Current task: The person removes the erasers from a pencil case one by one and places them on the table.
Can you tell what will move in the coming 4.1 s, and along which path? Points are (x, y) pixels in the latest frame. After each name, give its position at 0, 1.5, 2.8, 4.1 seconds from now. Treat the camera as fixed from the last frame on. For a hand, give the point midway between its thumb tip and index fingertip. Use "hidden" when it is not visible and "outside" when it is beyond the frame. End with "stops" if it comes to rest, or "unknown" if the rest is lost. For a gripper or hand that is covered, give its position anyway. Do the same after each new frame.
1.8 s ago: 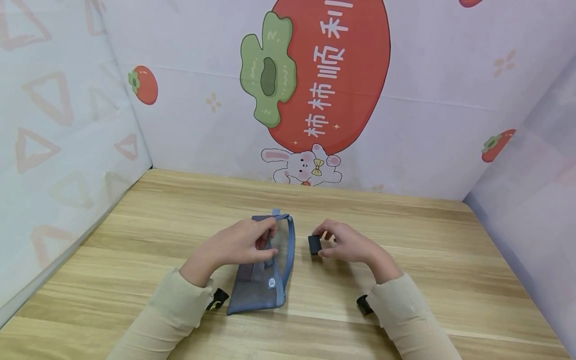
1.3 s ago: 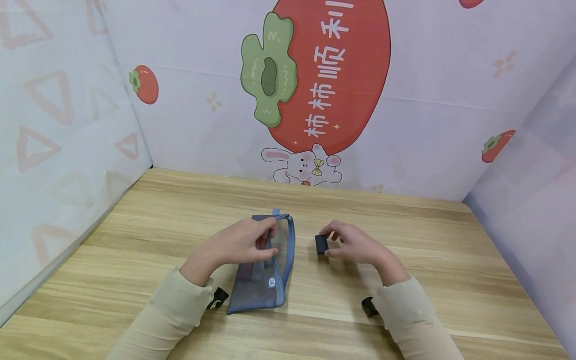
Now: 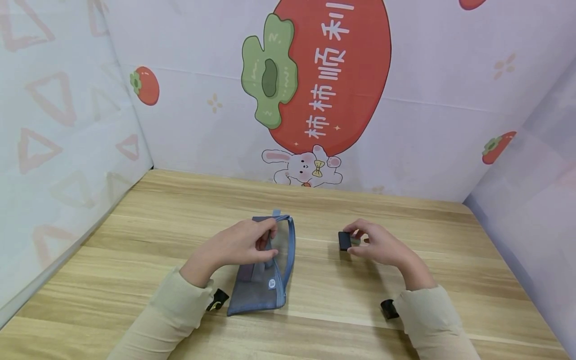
black eraser: (345, 240) (370, 238) stops
right hand: (348, 242) (372, 240) (373, 244) (372, 245)

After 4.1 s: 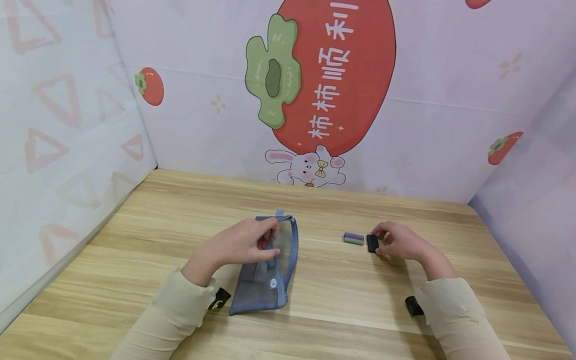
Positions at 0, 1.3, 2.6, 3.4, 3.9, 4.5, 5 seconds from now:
right hand: (376, 246) (345, 230) (284, 248) (271, 252) (270, 256) (269, 258) (272, 261)

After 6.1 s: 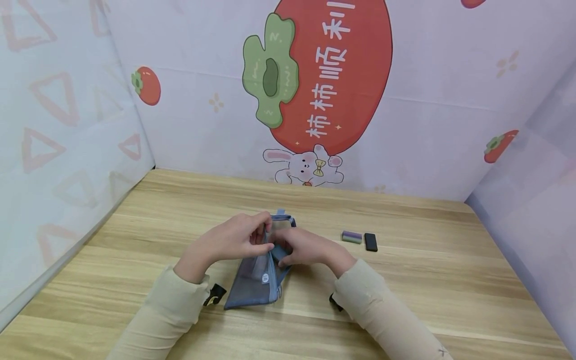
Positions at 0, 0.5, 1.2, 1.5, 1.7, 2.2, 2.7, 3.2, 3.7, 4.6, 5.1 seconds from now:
blue eraser: (280, 254) (283, 250) (289, 246) (294, 245) (297, 245) (307, 244) (316, 242) (325, 242) (332, 244) (344, 248) (348, 251)
right hand: (272, 257) (274, 253) (282, 250) (290, 249) (293, 249) (303, 249) (313, 246) (322, 246) (329, 248) (340, 250) (345, 254)

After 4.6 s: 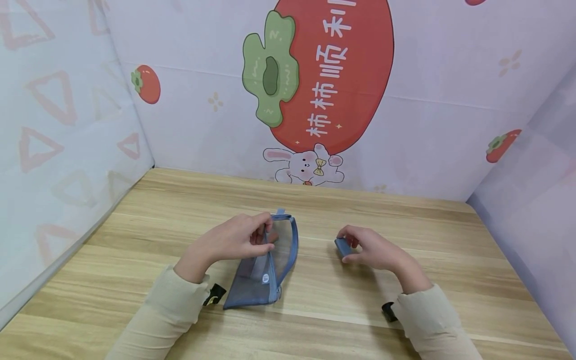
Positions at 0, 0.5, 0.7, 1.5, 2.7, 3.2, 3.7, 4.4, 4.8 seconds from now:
blue eraser: (344, 248) (348, 252) (349, 254) (349, 257) (350, 258) stops
right hand: (341, 250) (345, 254) (346, 256) (347, 260) (348, 261) (347, 260) (342, 250) (322, 241) (308, 238)

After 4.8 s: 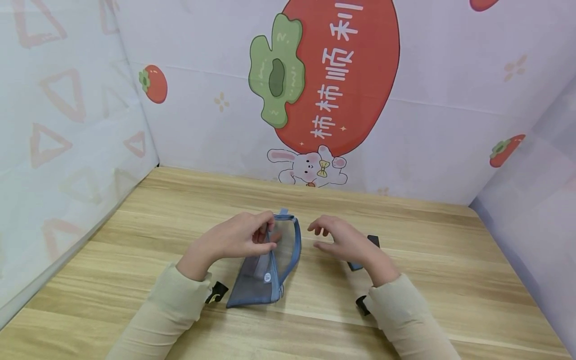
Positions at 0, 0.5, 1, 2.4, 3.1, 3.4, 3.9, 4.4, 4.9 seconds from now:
right hand: (312, 239) (298, 238) (290, 240) (278, 247) (280, 248) (280, 249) (278, 252) stops

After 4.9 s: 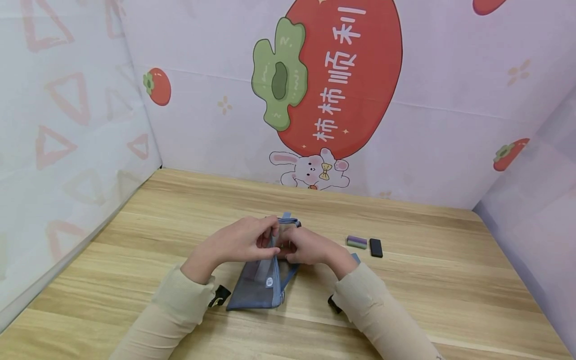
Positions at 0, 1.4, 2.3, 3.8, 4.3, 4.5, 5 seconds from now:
pink and green striped eraser: hidden (287, 253) (300, 254) (317, 252) (323, 253) (326, 254) (332, 254)
right hand: (280, 256) (288, 257) (302, 258) (320, 256) (326, 257) (328, 256) (334, 257)

